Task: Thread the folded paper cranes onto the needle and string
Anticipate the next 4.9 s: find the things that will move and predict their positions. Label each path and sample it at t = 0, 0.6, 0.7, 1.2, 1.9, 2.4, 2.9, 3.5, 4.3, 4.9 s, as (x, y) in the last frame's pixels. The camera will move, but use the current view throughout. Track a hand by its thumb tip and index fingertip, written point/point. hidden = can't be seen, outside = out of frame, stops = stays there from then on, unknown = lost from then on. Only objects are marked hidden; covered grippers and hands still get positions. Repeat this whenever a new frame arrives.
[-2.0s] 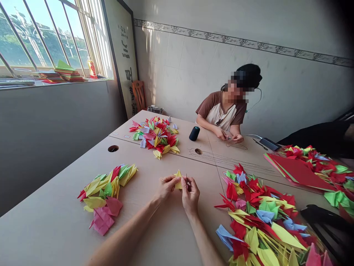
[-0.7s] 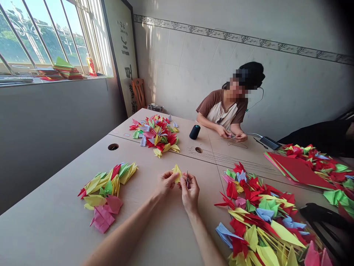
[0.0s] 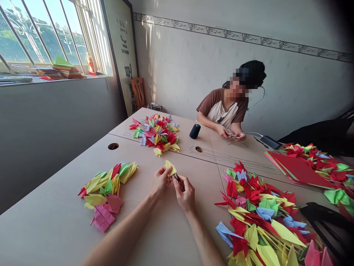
yellow paper crane: (171, 168) (171, 168) (171, 168) (171, 168) (177, 171) (178, 172) (178, 173) (179, 175) (175, 171) (180, 173)
small thread snips: (179, 181) (179, 182) (179, 182) (180, 182) (186, 181) (186, 180) (187, 180) (186, 180) (180, 181) (183, 182)
left hand: (172, 167)/(169, 174) (172, 167)/(171, 173) (172, 168)/(171, 173) (173, 168)/(172, 173) (179, 172)/(180, 173) (174, 170)/(179, 174) (175, 176)/(177, 167) (179, 174)/(178, 171) (174, 171)/(175, 169) (177, 175)/(178, 172)

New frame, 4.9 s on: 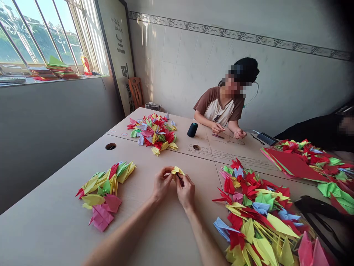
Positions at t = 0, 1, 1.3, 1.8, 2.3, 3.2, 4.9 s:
yellow paper crane: (178, 171) (177, 169) (178, 171) (177, 170) (176, 170) (173, 174) (150, 126)
small thread snips: (180, 180) (188, 179) (188, 179) (184, 179) (185, 179) (184, 177) (184, 175)
left hand: (175, 173)/(175, 170) (175, 171)/(178, 174) (177, 172)/(181, 176) (177, 173)/(180, 179) (177, 173)/(178, 181) (177, 171)/(174, 176) (148, 121)/(149, 123)
right hand: (178, 177)/(175, 173) (182, 176)/(184, 171) (183, 175)/(183, 175) (181, 176)/(180, 170) (181, 176)/(180, 173) (180, 175)/(179, 179) (182, 175)/(178, 180)

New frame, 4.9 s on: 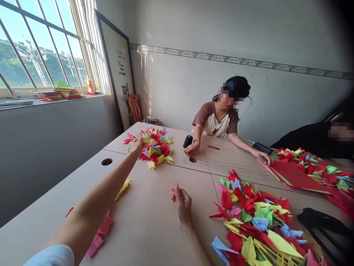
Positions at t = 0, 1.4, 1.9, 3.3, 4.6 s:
pink paper crane: (106, 225) (106, 225) (106, 225) (172, 189) (169, 189)
left hand: (144, 136)/(144, 138) (94, 199)/(93, 188) (104, 209)/(104, 202) (165, 179)/(166, 175) (167, 191)/(172, 194)
right hand: (177, 189)/(173, 195) (177, 191)/(174, 198) (177, 190)/(175, 198) (176, 189)/(174, 191) (173, 193)/(171, 188)

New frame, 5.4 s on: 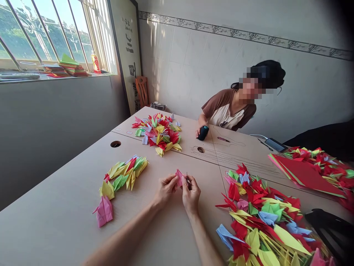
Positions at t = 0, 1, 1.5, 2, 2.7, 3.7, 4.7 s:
pink paper crane: (180, 178) (177, 179) (174, 178) (174, 175) (175, 176) (177, 174) (175, 172)
small thread snips: (188, 182) (186, 181) (183, 181) (184, 180) (186, 180) (187, 180) (181, 183)
left hand: (179, 177)/(181, 183) (179, 176)/(178, 184) (176, 173)/(176, 181) (174, 171)/(174, 179) (171, 170)/(175, 176) (177, 176)/(174, 174) (173, 176)/(177, 171)
right hand: (184, 179)/(182, 177) (182, 178)/(180, 182) (180, 179)/(177, 181) (180, 179)/(177, 180) (181, 178)/(179, 179) (182, 178)/(180, 179) (176, 180)/(176, 178)

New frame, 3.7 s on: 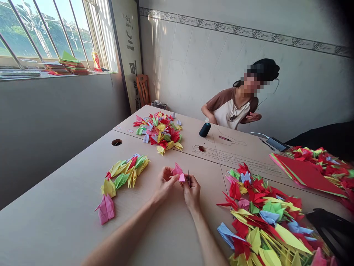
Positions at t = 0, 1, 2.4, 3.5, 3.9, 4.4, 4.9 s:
left hand: (178, 175)/(176, 173) (175, 175)/(179, 169) (170, 171)/(174, 174) (173, 172)/(169, 170) (176, 176)/(177, 170) (172, 172)/(173, 166) (171, 172)/(172, 166)
right hand: (183, 177)/(181, 177) (178, 179)/(177, 176) (184, 179)/(185, 176) (185, 177)/(186, 179) (186, 176)/(186, 178) (189, 177)/(187, 168) (181, 178)/(183, 175)

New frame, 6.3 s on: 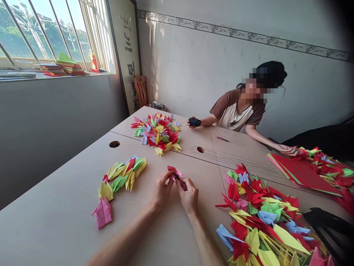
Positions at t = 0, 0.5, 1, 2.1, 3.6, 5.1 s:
small thread snips: (181, 181) (184, 180) (187, 183) (187, 180) (191, 178) (191, 179)
left hand: (175, 178)/(177, 172) (169, 176)/(169, 165) (175, 177)/(173, 165) (179, 179)/(181, 178) unknown
right hand: (178, 181)/(177, 179) (182, 181)/(183, 176) (180, 180)/(184, 174) (181, 179)/(181, 181) (186, 177)/(184, 182) (186, 177)/(184, 182)

